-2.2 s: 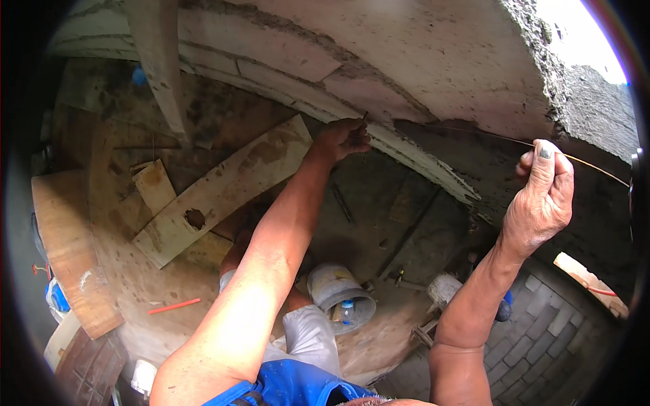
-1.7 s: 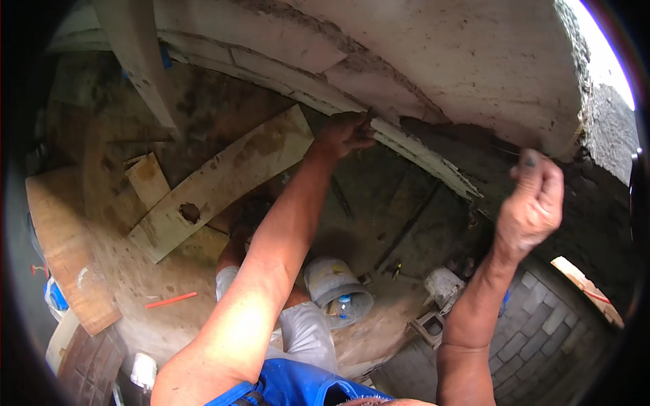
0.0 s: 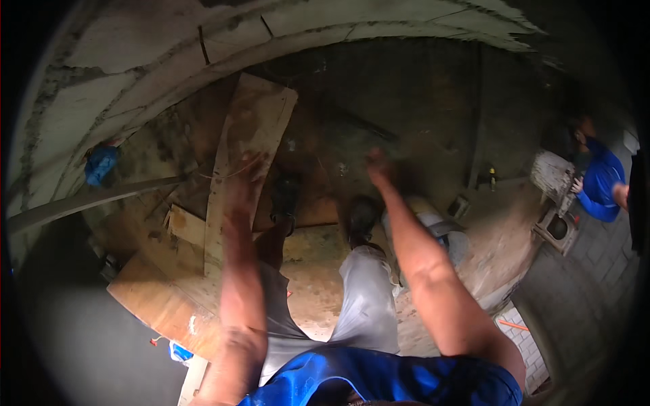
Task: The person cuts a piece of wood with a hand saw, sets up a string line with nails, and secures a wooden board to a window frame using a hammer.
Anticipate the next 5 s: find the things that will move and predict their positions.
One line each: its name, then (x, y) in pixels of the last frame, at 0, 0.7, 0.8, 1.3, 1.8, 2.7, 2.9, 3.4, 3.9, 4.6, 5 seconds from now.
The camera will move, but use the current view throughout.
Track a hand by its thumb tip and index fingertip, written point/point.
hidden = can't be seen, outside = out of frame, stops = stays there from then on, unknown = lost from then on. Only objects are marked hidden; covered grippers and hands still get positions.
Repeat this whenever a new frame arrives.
claw hammer with black wrapped handle: (364, 125) (313, 199) (350, 228) (433, 270) (390, 299) (469, 324) (560, 331) hidden hidden hidden hidden
thin yellow string line: hidden hidden hidden hidden hidden (353, 395) (367, 397) hidden hidden hidden hidden
left hand: (203, 185)/(214, 174) (233, 116)/(238, 118) (247, 155)/(256, 157) (199, 209)/(203, 203) (191, 89)/(189, 84) (290, 366)/(309, 353) (192, 343)/(204, 333) (144, 300)/(93, 228) (449, 396)/(471, 366) outside outside
right hand: (311, 173)/(315, 164) (314, 219)/(326, 225) (350, 247)/(361, 251) (408, 315)/(410, 307) (384, 319)/(389, 315) (434, 372)/(424, 351) (544, 343)/(548, 325) unknown

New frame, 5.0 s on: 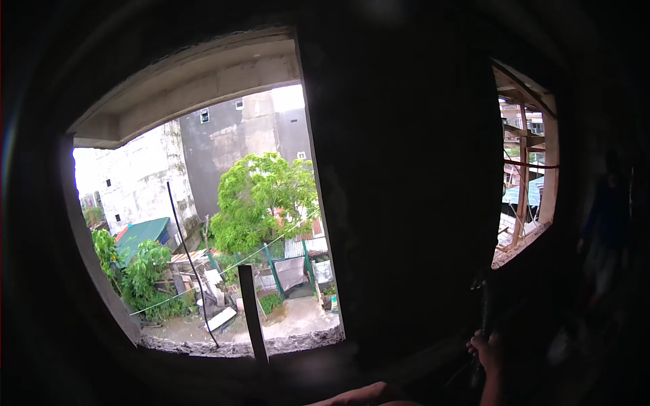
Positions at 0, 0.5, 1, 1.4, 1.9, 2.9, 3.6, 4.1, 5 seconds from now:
claw hammer with black wrapped handle: (485, 320) (469, 356) hidden hidden hidden (492, 220) (462, 114) (428, 120) (489, 333)
thin yellow string line: (432, 333) (385, 289) (338, 242) (250, 58) (264, 79) (288, 115) (409, 187) (412, 269) hidden
left hand: (365, 398)/(372, 395) (322, 247)/(328, 242) (278, 3)/(279, 3) outside outside outside (403, 103)/(403, 98) (404, 132)/(407, 128) (367, 365)/(369, 367)
right hand: (477, 337)/(479, 334) (461, 379)/(463, 383) (454, 348)/(456, 353) (446, 328)/(447, 337) (456, 311)/(458, 318) (475, 241)/(485, 232) (441, 110)/(449, 105) (415, 103)/(414, 99) (474, 342)/(479, 345)

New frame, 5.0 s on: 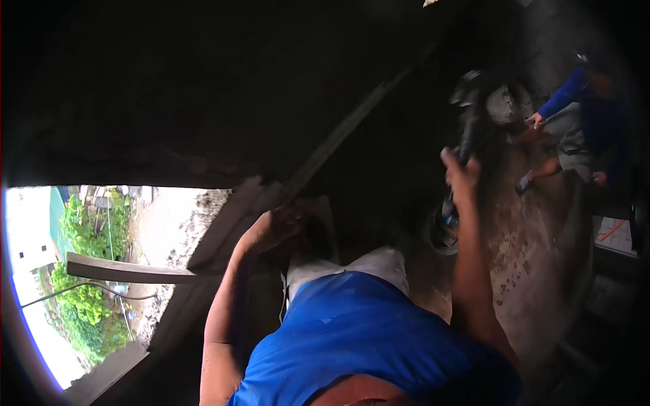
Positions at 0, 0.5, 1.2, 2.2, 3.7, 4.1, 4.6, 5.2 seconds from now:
claw hammer with black wrapped handle: (466, 137) (441, 288) (413, 240) (546, 198) (198, 18) hidden hidden hidden
thin yellow string line: hidden hidden (327, 210) (489, 229) (266, 349) hidden hidden hidden
left hand: (297, 223)/(300, 218) (316, 220)/(315, 221) (341, 211)/(346, 213) (465, 263)/(457, 263) (134, 237)/(60, 93) unknown
right hand: (445, 148)/(452, 152) (445, 301)/(451, 300) (408, 254)/(409, 254) (551, 166)/(552, 178) (134, 263)/(146, 228) unknown

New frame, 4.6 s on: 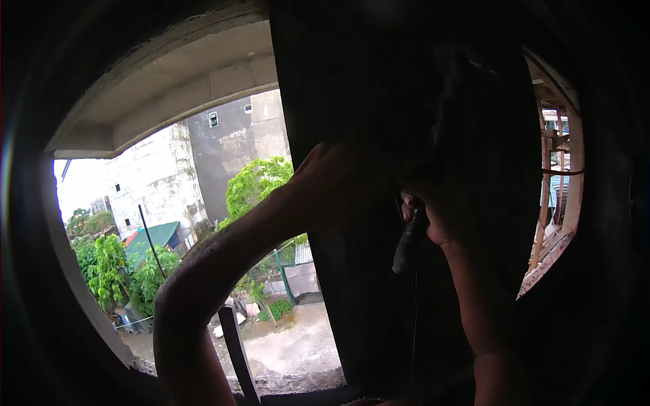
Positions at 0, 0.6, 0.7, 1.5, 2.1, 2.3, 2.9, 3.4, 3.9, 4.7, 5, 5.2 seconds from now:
claw hammer with black wrapped handle: (434, 157) (484, 216) (484, 217) (488, 140) (382, 48) (372, 28) (337, 19) (344, 14) (351, 9) (354, 7) (355, 6) (343, 8)
thin yellow string line: (414, 304) (319, 240) (323, 235) (273, 158) (274, 145) (284, 143) (314, 148) (325, 143) (322, 144) (317, 145) (307, 149) (315, 147)
left hand: (369, 173)/(378, 159) outside outside outside outside outside outside outside outside outside outside outside
right hand: (402, 172)/(406, 175) (462, 227)/(470, 232) (465, 231)/(473, 235) (482, 161)/(489, 149) (378, 38)/(378, 43) (359, 20)/(362, 23) outside outside outside outside outside outside

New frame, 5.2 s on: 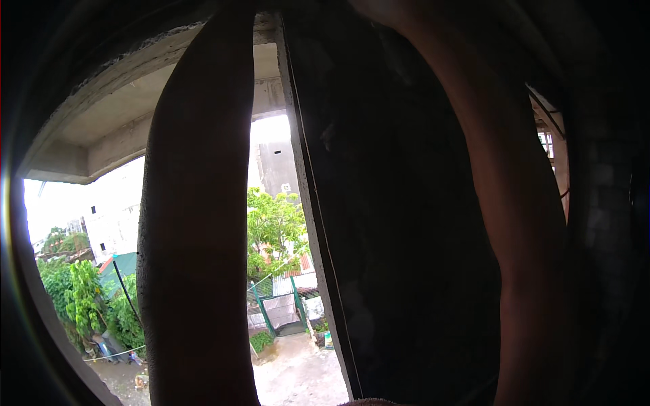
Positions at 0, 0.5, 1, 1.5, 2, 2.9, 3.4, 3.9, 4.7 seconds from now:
claw hammer with black wrapped handle: (391, 36) (413, 34) (566, 159) (578, 235) (573, 283) outside hidden hidden hidden
thin yellow string line: (318, 203) (320, 208) (325, 241) (291, 166) (330, 338) outside outside outside outside
left hand: outside outside (287, 21)/(255, 18) (303, 205)/(300, 191) (347, 365)/(350, 350) outside outside outside outside
right hand: outside outside (569, 154)/(554, 139) (573, 272)/(560, 260) (572, 294)/(557, 277) unknown

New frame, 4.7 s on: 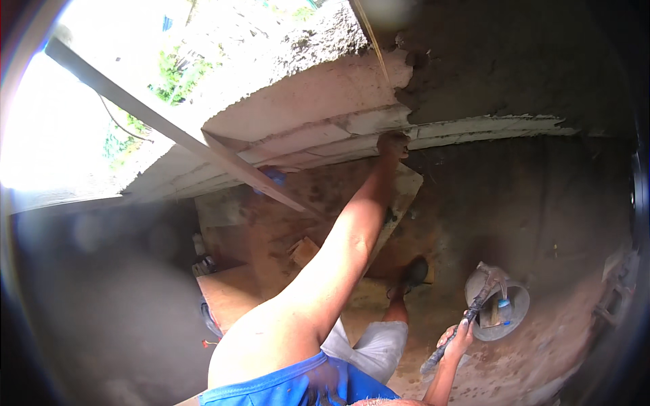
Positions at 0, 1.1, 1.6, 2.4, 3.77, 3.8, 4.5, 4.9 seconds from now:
claw hammer with black wrapped handle: (469, 313) (461, 312) (465, 304) (444, 282) (400, 182) (397, 184) (378, 166) (395, 199)
thin yellow string line: (378, 53) (332, 50) (367, 72) (337, 53) (338, 23) (335, 23) (320, 16) (336, 26)
left hand: (409, 136)/(407, 137) (402, 135)/(399, 136) (411, 141)/(410, 141) (425, 143)/(422, 142) (417, 134)/(414, 135) stops
right hand: (467, 318)/(467, 311) (457, 316)/(455, 312) (457, 309)/(456, 302) (435, 279)/(435, 275) (385, 184)/(384, 190) (383, 181)/(379, 186) (374, 179)/(371, 183) (388, 191)/(384, 198)

